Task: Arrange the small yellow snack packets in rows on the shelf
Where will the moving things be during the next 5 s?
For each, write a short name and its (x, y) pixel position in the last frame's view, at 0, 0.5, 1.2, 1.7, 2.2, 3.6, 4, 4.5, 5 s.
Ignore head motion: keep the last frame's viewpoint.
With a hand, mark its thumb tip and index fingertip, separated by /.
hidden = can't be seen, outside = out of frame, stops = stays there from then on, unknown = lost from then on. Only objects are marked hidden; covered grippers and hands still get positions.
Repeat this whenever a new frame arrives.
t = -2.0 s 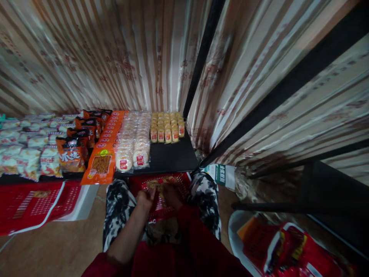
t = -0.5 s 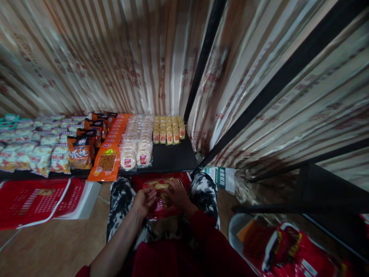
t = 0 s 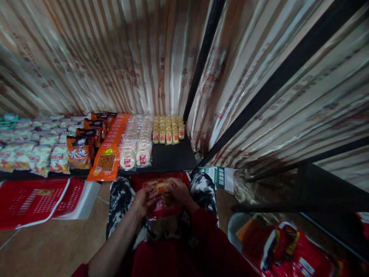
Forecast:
small yellow snack packet: (162, 187) (166, 187) (171, 180) (173, 173) (173, 164) (184, 146) (185, 144) (185, 139) (185, 137)
left hand: (153, 191)/(154, 187) (160, 190)/(159, 188) (171, 186)/(166, 189) (175, 179)/(168, 177) (175, 170)/(171, 167) (182, 154)/(182, 149) (184, 150)/(184, 147) (185, 146)/(182, 141) (185, 143)/(182, 139)
right hand: (168, 184)/(166, 183) (169, 179)/(169, 179) (169, 171)/(171, 171) (170, 164)/(172, 164) (175, 162)/(177, 158) (187, 155)/(187, 147) (186, 152)/(188, 145) (186, 147)/(186, 141) (185, 144)/(187, 138)

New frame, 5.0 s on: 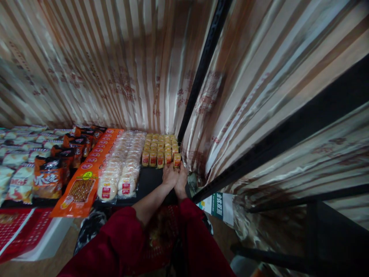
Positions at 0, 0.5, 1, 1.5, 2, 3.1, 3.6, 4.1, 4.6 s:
small yellow snack packet: (177, 161) (176, 160) (175, 160) (176, 158) (175, 151) stops
left hand: (176, 169)/(173, 163) (175, 168)/(173, 161) (174, 169)/(175, 164) (165, 164)/(167, 155) (164, 154)/(161, 145) (164, 150)/(161, 142) (165, 151)/(161, 143) (164, 150)/(160, 142) (164, 161)/(165, 153)
right hand: (177, 169)/(180, 161) (178, 169)/(177, 160) (177, 170)/(176, 160) (179, 162)/(181, 156) (176, 151)/(180, 147) (174, 148)/(179, 145) (169, 149)/(177, 144) (172, 150)/(180, 146) (173, 157)/(176, 152)

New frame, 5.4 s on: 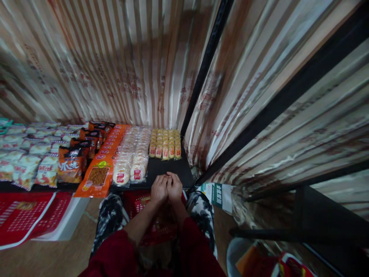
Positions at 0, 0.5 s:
left hand: (168, 182)/(170, 178) (164, 200)/(167, 190)
right hand: (171, 178)/(166, 174) (167, 195)/(162, 187)

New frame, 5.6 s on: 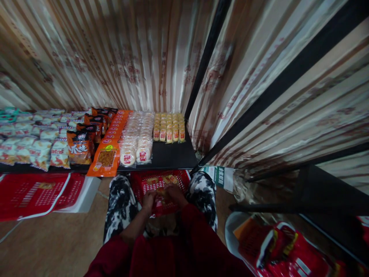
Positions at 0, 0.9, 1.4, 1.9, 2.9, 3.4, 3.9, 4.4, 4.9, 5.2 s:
small yellow snack packet: (161, 192) (165, 189) (165, 190) (163, 193) (167, 187) (164, 177) (165, 168) (166, 161) (163, 149) (160, 142)
left hand: (157, 192)/(155, 192) (160, 195)/(156, 193) (163, 195)/(160, 195) (162, 198)/(159, 194) (166, 194)/(165, 188) (166, 184)/(163, 180) (167, 174)/(164, 171) (161, 171)/(161, 163) (163, 161)/(164, 155) (162, 152)/(163, 147)
right hand: (168, 191)/(165, 191) (168, 192)/(170, 192) (169, 182)/(169, 188) (166, 184)/(166, 186) (168, 183)/(165, 175) (167, 176)/(167, 167) (166, 173)/(165, 169) (168, 165)/(167, 162) (166, 152)/(164, 150) (163, 146)/(162, 143)

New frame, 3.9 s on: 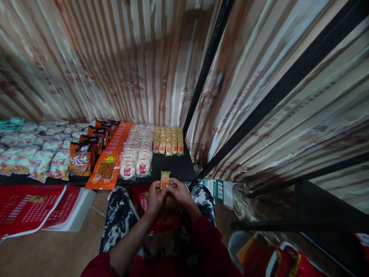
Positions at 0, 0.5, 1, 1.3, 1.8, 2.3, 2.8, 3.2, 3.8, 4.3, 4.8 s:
small yellow snack packet: (165, 181) (166, 174) (163, 161) (160, 154) (157, 150) stops
left hand: (167, 187)/(163, 184) (161, 184)/(161, 176) (162, 174)/(163, 167) (162, 165)/(163, 159) (161, 159)/(160, 155) (160, 158)/(159, 154) (162, 157)/(160, 153) (161, 157)/(159, 153) (163, 161)/(161, 154) (163, 161)/(164, 154) (166, 159)/(169, 151)
right hand: (166, 186)/(165, 182) (167, 178)/(166, 175) (165, 165)/(164, 163) (162, 158)/(161, 156) (160, 155)/(159, 152) (160, 154)/(158, 151) (161, 156)/(157, 150) (164, 154)/(159, 149) (167, 153)/(163, 149) (167, 151)/(161, 148) (171, 143)/(167, 138)

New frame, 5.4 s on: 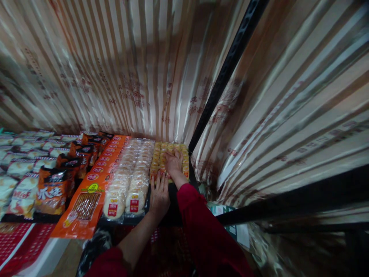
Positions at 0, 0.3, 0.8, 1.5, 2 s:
right hand: (167, 160)/(163, 155) (168, 160)/(163, 155) (165, 154)/(166, 148) (165, 153)/(164, 148) (165, 149)/(165, 145)

